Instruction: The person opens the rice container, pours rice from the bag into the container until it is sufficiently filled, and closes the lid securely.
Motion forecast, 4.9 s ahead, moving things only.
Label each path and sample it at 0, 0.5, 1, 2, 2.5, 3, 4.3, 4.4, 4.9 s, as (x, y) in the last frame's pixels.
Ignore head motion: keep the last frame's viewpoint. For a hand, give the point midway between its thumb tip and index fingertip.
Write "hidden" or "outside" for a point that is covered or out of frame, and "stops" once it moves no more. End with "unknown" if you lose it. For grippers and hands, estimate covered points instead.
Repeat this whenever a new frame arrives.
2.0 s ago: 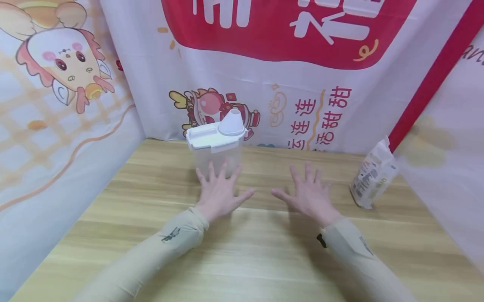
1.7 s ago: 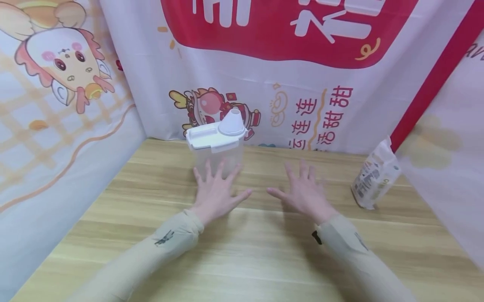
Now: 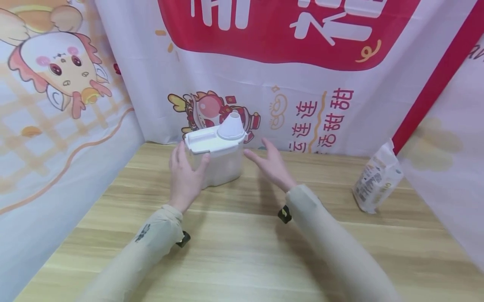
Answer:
translucent rice container with white lid: (216, 151) (216, 152) (217, 151) (220, 153) (225, 155) (230, 159) (240, 166) (240, 166) (248, 173)
right hand: (251, 142) (249, 138) (238, 138) (243, 137) (246, 142) (252, 147) (261, 158) (262, 159) (269, 166)

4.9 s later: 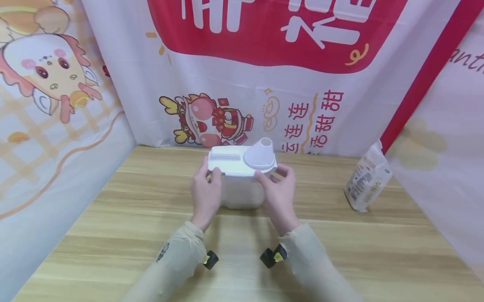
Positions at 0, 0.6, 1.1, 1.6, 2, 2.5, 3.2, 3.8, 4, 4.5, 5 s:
translucent rice container with white lid: (242, 174) (247, 179) (249, 181) (251, 183) (253, 184) (256, 184) (264, 188) (266, 193) (267, 196) stops
left hand: (210, 159) (218, 171) (208, 157) (223, 155) (228, 160) (233, 165) (244, 176) (245, 185) (247, 188) stops
right hand: (262, 168) (272, 167) (275, 179) (267, 178) (267, 175) (270, 166) (279, 169) (281, 183) (281, 186) (284, 187) (285, 188)

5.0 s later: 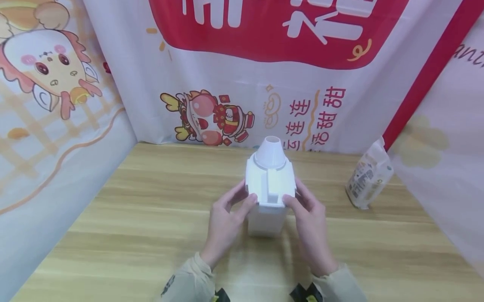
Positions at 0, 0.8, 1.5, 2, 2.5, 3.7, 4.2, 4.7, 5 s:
left hand: (249, 187) (249, 188) (249, 188) (249, 188) (238, 179) (243, 184) stops
right hand: (285, 185) (285, 184) (273, 197) (273, 199) (274, 199) (275, 203) stops

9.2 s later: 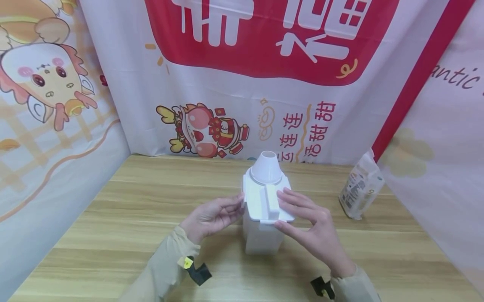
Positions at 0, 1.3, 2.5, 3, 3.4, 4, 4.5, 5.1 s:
left hand: (240, 195) (237, 193) (236, 191) (236, 191) (236, 191) (236, 192) (235, 192) (242, 183)

